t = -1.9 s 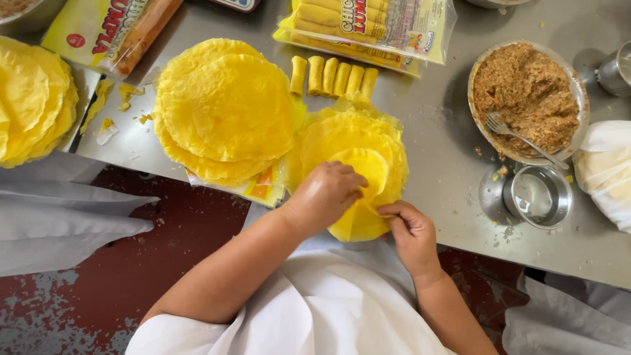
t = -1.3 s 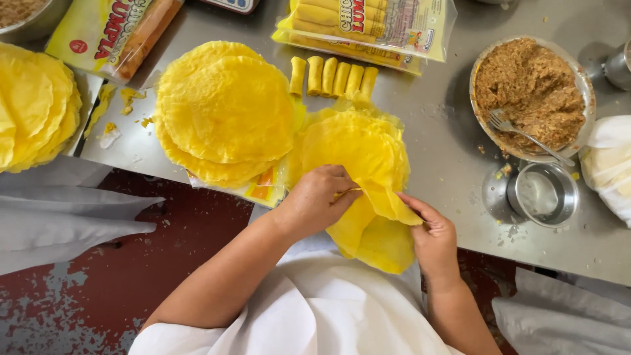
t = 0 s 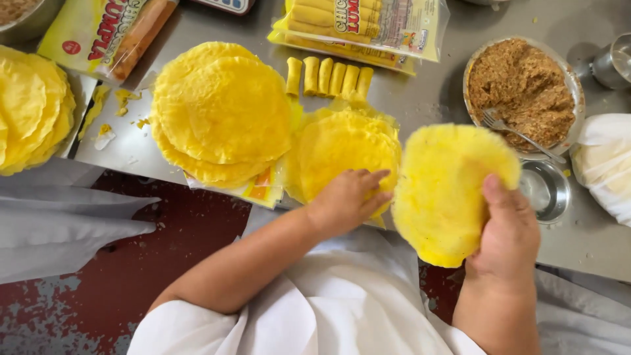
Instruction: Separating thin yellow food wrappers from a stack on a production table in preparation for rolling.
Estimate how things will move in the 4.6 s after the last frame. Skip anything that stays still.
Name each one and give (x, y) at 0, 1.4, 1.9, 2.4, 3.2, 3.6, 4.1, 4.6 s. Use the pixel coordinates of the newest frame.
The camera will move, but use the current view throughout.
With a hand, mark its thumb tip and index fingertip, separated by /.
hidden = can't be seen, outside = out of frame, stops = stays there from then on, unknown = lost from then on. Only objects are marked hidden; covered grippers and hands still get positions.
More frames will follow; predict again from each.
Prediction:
thin yellow wrapper: hidden (338, 154) (355, 166) (342, 175) (350, 198) (349, 204) (340, 173) (341, 165)
torn yellow wrapper: hidden hidden hidden hidden (375, 215) (390, 215) (422, 209) (455, 189)
left hand: (392, 193)/(389, 171) (364, 188)/(359, 181) (343, 179)/(341, 180) (334, 185)/(341, 173) (350, 191)/(355, 184) (345, 178)/(362, 165) (310, 118)/(310, 144) (400, 196)/(394, 168)
right hand: (494, 180)/(484, 166) (381, 186)/(372, 177) (370, 189)/(376, 193) (366, 201)/(359, 184) (394, 207)/(381, 181) (419, 204)/(401, 187) (477, 198)/(460, 201) (491, 181)/(482, 164)

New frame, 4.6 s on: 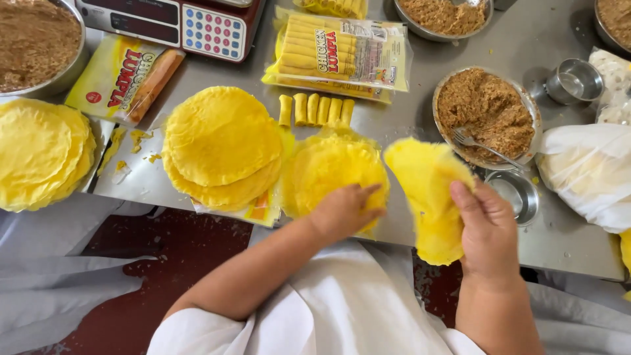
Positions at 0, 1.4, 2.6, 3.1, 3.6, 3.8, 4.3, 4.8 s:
torn yellow wrapper: (430, 197) (330, 183) hidden hidden hidden hidden hidden hidden
round yellow wrapper: (222, 138) (234, 141) (298, 169) (295, 170) (306, 173) (301, 171) (317, 175) (315, 186)
round yellow wrapper: hidden hidden hidden hidden hidden hidden (341, 172) (367, 175)
left hand: (387, 209)/(381, 184) (253, 150)/(254, 153) (315, 174)/(318, 178) (326, 176)/(324, 181) (302, 163)/(305, 169) (335, 183)/(325, 181) (291, 187)/(291, 163) (297, 151)/(297, 149)
right hand: (458, 188)/(450, 175) (327, 183)/(323, 162) (336, 170)/(335, 198) (318, 181)/(317, 192) (345, 179)/(334, 181) (326, 180)/(327, 174) (358, 175)/(353, 159) (399, 179)/(400, 163)

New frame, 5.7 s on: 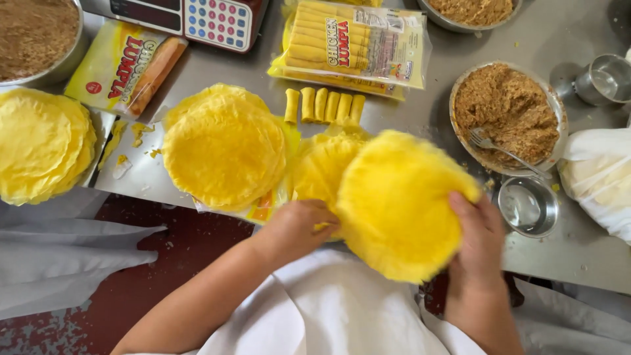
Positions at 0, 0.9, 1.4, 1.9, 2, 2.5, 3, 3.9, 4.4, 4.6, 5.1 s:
round yellow wrapper: (404, 205) (345, 183) (355, 191) (338, 203) (335, 200) (289, 165) (80, 77) (321, 180) (324, 181) (326, 184) (331, 189)
round yellow wrapper: hidden hidden hidden (368, 210) (371, 209) (426, 200) (271, 145) (229, 143) stops
left hand: (339, 229)/(338, 226) (382, 221)/(366, 201) (344, 192)/(338, 196) (351, 182)/(349, 168) (338, 174)/(339, 164) (243, 135)/(246, 138) (129, 119)/(123, 114) (350, 191)/(352, 190) (360, 209)/(351, 192) (351, 209)/(348, 202) (358, 206)/(355, 203)
right hand: (454, 197)/(450, 180) (384, 205)/(379, 204) (401, 199)/(398, 200) (377, 190)/(376, 170) (389, 188)/(382, 172) (485, 192)/(484, 186) (318, 155)/(332, 114) (356, 204)/(361, 198) (360, 208)/(356, 212) (360, 208)/(355, 211) (366, 209)/(359, 213)

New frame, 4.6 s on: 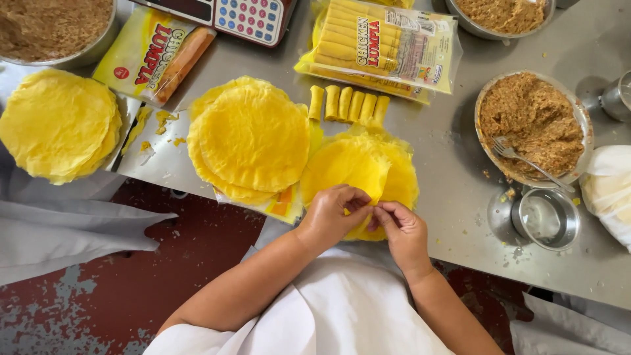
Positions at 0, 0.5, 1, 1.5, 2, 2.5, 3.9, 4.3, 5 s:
round yellow wrapper: (345, 182) (350, 187) (349, 185) (365, 202) (378, 207) (392, 207) (362, 180) (363, 183) (363, 185)
left hand: (369, 209)/(366, 201) (376, 207)/(374, 203) (379, 212)/(374, 213) (371, 196)/(373, 181) (377, 203)/(388, 194) (364, 173)/(361, 168) (406, 232)/(402, 210) (392, 231)/(391, 209) (390, 225)/(390, 216)
right hand: (378, 208)/(373, 211) (384, 210)/(377, 213) (391, 207)/(395, 198) (407, 215)/(397, 205) (405, 203)/(400, 184) (443, 199)/(440, 193) (429, 187)/(425, 174) (409, 218)/(408, 213) (398, 223)/(393, 225)

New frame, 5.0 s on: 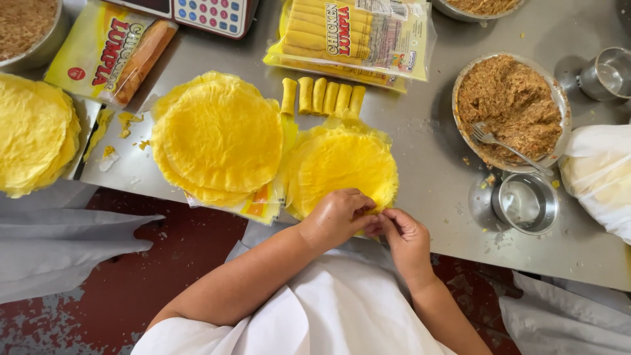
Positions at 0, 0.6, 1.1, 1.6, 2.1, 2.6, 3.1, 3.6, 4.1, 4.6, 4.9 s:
round yellow wrapper: (345, 177) (356, 186) (362, 192) (358, 203) (329, 187) (205, 138) (219, 134) stops
thin yellow wrapper: hidden hidden hidden (396, 217) (441, 219) (361, 193) (343, 181) (340, 180) (349, 183) (351, 187) (358, 193)
left hand: (371, 218)/(371, 209) (355, 199)/(360, 178) (337, 181)/(349, 163) (358, 177)/(360, 182) (289, 145)/(291, 161) (180, 129)/(195, 135) (369, 186)/(373, 180) (376, 205)/(373, 201) (356, 188)/(355, 189) (348, 190)/(347, 189) (352, 186)/(357, 182)
right hand: (380, 215)/(375, 218) (389, 203)/(390, 197) (410, 222)/(399, 203) (427, 201)/(414, 203) (489, 204)/(471, 208) (410, 165)/(408, 154) (393, 199)/(386, 197) (386, 203)/(382, 202) (397, 204)/(393, 205) (391, 203)/(386, 198) (400, 214)/(393, 201)

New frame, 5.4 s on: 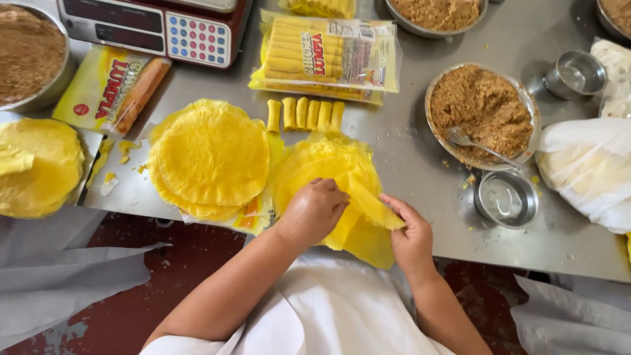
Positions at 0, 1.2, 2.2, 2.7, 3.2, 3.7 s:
stack of thin yellow wrappers: (323, 182) (323, 182) (334, 195) (304, 168) (200, 164) (200, 164)
thin yellow wrapper: (365, 219) (437, 222) hidden hidden hidden hidden
thin yellow wrapper: (335, 212) (301, 166) hidden hidden hidden hidden
left hand: (347, 203)/(345, 203) (319, 164)/(323, 165) (340, 178)/(325, 154) (294, 167)/(274, 146) (170, 158)/(100, 119) (248, 174)/(249, 170)
right hand: (390, 217)/(382, 193) (447, 199)/(440, 199) (396, 187)/(396, 174) (399, 189)/(398, 178) (395, 188)/(391, 180) (388, 191)/(384, 183)

